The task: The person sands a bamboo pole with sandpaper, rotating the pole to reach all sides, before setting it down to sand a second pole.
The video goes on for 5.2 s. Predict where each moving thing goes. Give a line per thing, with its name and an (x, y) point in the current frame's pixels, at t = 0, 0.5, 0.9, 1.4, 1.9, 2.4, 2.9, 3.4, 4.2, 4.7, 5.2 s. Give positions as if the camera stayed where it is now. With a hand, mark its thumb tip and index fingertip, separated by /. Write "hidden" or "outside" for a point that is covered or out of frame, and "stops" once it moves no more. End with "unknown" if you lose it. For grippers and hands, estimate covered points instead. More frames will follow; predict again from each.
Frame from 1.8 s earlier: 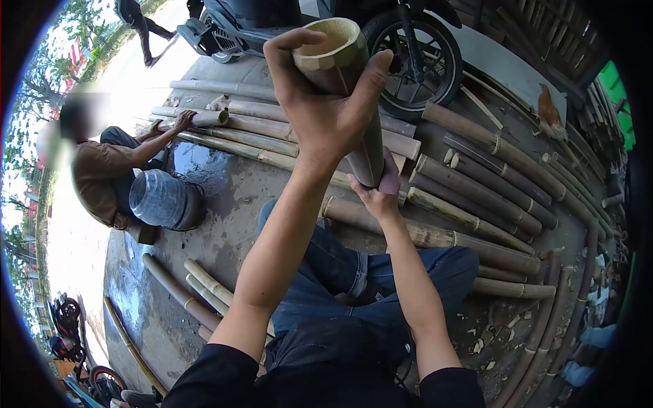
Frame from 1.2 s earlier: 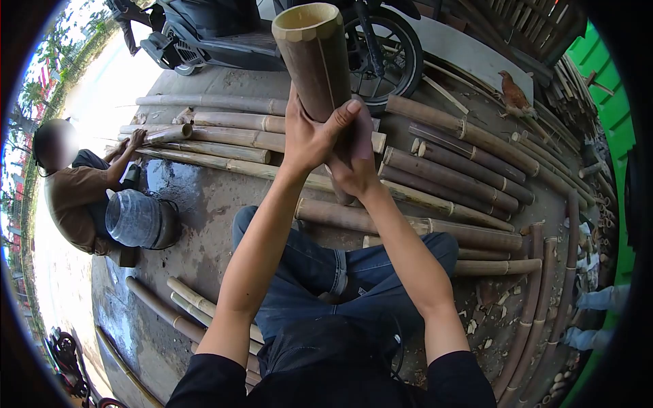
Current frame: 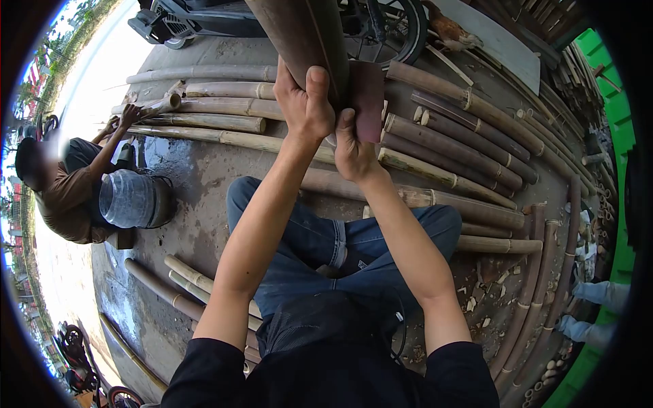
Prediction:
dark brown bamboo pole: (324, 61) (322, 94) (347, 90) (314, 95) (321, 90) (282, 109) (293, 113) (295, 126) (228, 40) (273, 102) (296, 114)
maroon sandpaper sheet: (367, 100) (361, 148) (356, 160) (344, 144) outside (314, 116) (335, 148) (340, 154) (285, 0) (304, 95) (340, 146)
left hand: (323, 67)/(309, 41) (327, 74)/(322, 55) (329, 67)/(318, 13) (292, 33)/(232, 5) (244, 46)/(230, 32) (183, 75)/(206, 52) (181, 86)/(209, 37) (238, 56)/(184, 57) (241, 53)/(227, 33) (193, 85)/(210, 64) (245, 62)/(216, 51)
right hand: (344, 114)/(349, 72) (344, 156)/(352, 136) (334, 170)/(351, 152) (313, 161)/(339, 128) (190, 40)/outside (299, 130)/(303, 108) (320, 165)/(330, 138) (325, 169)/(337, 147) (227, 115)/outside (280, 156)/(284, 88) (321, 169)/(329, 135)

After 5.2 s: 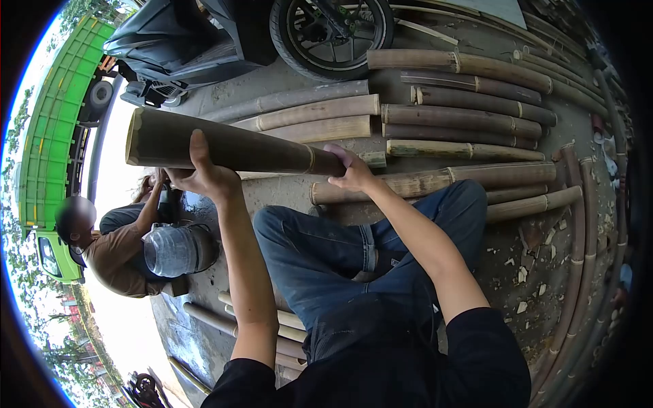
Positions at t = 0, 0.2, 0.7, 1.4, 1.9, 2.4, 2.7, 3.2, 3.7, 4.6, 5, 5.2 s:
dark brown bamboo pole: (260, 152) (262, 147) (264, 150) (183, 125) (221, 143) (249, 160) (253, 153) (240, 148) (274, 165) (251, 151) (238, 175) (229, 177)
maroon sandpaper sheet: (337, 155) (347, 158) (353, 161) (190, 89) (237, 125) (335, 159) (352, 163) (284, 107) (317, 138) (341, 162) (384, 175) (397, 181)
left hand: (196, 131)/(178, 126) (198, 134)/(188, 113) (212, 111)/(169, 114) (198, 128)/(158, 116) (177, 147)/(162, 132) (163, 165)/(157, 136) (187, 160)/(165, 116) (179, 131)/(182, 86) (226, 132)/(226, 101) (260, 141)/(250, 133) (251, 162)/(246, 155) (201, 180)/(210, 163)
right hand: (326, 182)/(322, 149) (336, 178)/(338, 152) (338, 179)/(347, 153) (204, 180)/(179, 96) (231, 191)/(227, 120) (321, 187)/(326, 150) (342, 185)/(346, 153) (247, 173)/(235, 112) (173, 128)/(171, 93) (333, 182)/(331, 157) (383, 172)/(387, 161) (393, 184)/(414, 154)

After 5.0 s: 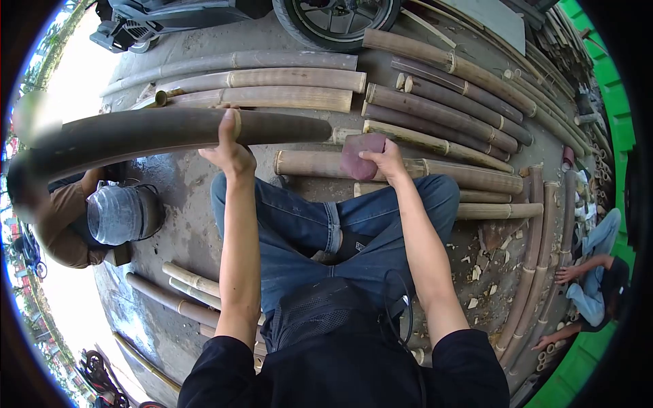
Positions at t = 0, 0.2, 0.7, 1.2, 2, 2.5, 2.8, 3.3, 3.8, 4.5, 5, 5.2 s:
dark brown bamboo pole: (209, 129) (202, 128) (206, 170) (212, 175) (210, 161) (243, 172) (246, 171) (245, 173) (256, 161) (237, 167) (233, 179) (236, 177)
maroon sandpaper sheet: (360, 155) (371, 162) hidden hidden hidden (369, 165) stops
left hand: (229, 114)/(223, 106) (167, 127)/(181, 108) (200, 156)/(215, 141) (160, 160)/(182, 147) (202, 147)/(219, 136) (105, 172)/(133, 136) (110, 178)/(128, 142) (107, 188)/(134, 131) (319, 209)/(297, 153) (244, 195)/(225, 140) (90, 167)/(114, 126) (108, 160)/(128, 128)
right hand: (362, 151)/(366, 140) (369, 165)/(395, 139) (323, 171)/(311, 124) (363, 200)/(361, 148) (342, 198)/(337, 145) (392, 193)/(385, 159) (395, 193)/(389, 161) (398, 219)/(385, 178) (379, 238)/(361, 187) (375, 238)/(355, 186) (400, 242)/(371, 208) (403, 245)/(370, 217)

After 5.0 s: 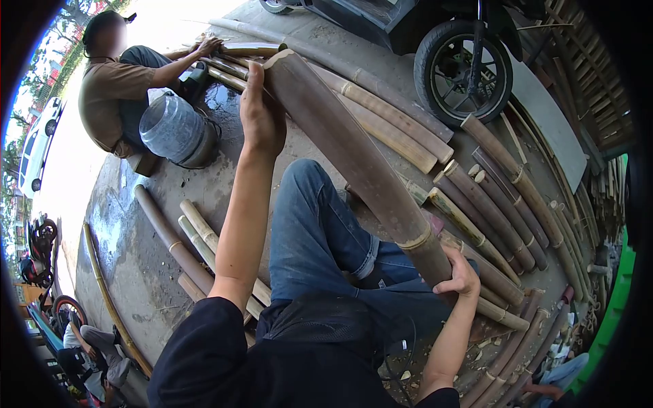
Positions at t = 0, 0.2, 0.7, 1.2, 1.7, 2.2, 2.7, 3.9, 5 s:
dark brown bamboo pole: (367, 173) (371, 173) (407, 171) (424, 175) (429, 173) (408, 190) (423, 178) (363, 132) (369, 139)
maroon sandpaper sheet: (434, 221) (434, 221) (434, 221) (434, 221) (434, 221) hidden hidden (428, 199) (360, 101)
left hand: (244, 67)/(283, 56) (275, 77)/(300, 69) (418, 230)/(417, 191) (421, 245)/(426, 204) (422, 195)/(422, 166) (359, 38)/(371, 43) (445, 213)/(443, 177) (309, 61)/(311, 27) (263, 46)/(292, 38)
right hand: (437, 289)/(426, 254) (440, 292)/(423, 260) (441, 291)/(411, 255) (445, 292)/(404, 269) (445, 299)/(404, 286) (453, 319)/(413, 316) (457, 288)/(420, 266) (428, 213)/(439, 207) (357, 145)/(369, 101)

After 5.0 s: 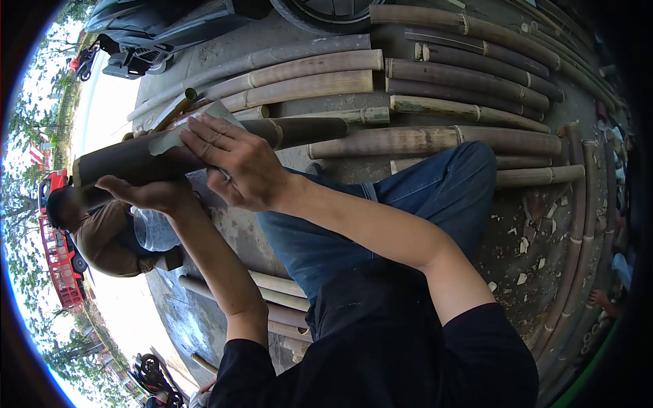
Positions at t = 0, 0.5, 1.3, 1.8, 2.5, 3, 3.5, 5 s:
dark brown bamboo pole: (243, 136) (228, 136) (225, 136) (221, 130) (242, 118) (226, 126) (218, 126) (219, 143)
maroon sandpaper sheet: (194, 128) (327, 116) (264, 111) (350, 109) (178, 113) (285, 109) (347, 110) (339, 106)
left hand: (102, 183)/(122, 141) (131, 153)/(147, 127) (122, 161)/(139, 140) (120, 152)/(140, 130) (119, 155)/(133, 129) (114, 170)/(124, 136) (114, 162)/(120, 144) (130, 168)/(148, 148)
right hand: (210, 169)/(187, 130) (327, 128)/(323, 106) (261, 146)/(240, 106) (330, 129)/(329, 103) (196, 180)/(149, 116) (293, 148)/(264, 107) (332, 132)/(329, 99) (334, 129)/(321, 98)

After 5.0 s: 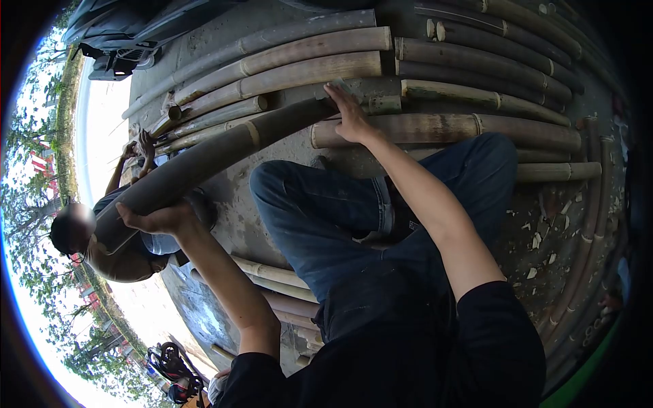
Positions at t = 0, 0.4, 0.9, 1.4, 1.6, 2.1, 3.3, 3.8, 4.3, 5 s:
dark brown bamboo pole: (209, 158) (207, 155) (188, 187) (195, 149) (204, 150) (257, 128) (217, 147) (221, 129) (223, 123) (185, 135)
maroon sandpaper sheet: (344, 95) (305, 104) (224, 171) (230, 155) (245, 149) (195, 153) (277, 125) (363, 103) (290, 110) (203, 130)
left hand: (117, 208)/(133, 176) (113, 198)/(127, 171) (118, 213)/(134, 182) (124, 177)/(142, 139) (125, 181)/(141, 139) (133, 175)/(142, 141) (130, 188)/(137, 159) (120, 168)/(132, 144) (118, 150)/(127, 134) (120, 153)/(131, 136)
right hand: (340, 120)/(323, 87) (309, 138)/(292, 99) (239, 184)/(216, 163) (251, 201)/(210, 158) (272, 167)/(236, 107) (213, 187)/(172, 117) (279, 143)/(262, 110) (356, 117)/(356, 89) (289, 126)/(283, 89) (219, 142)/(199, 103)

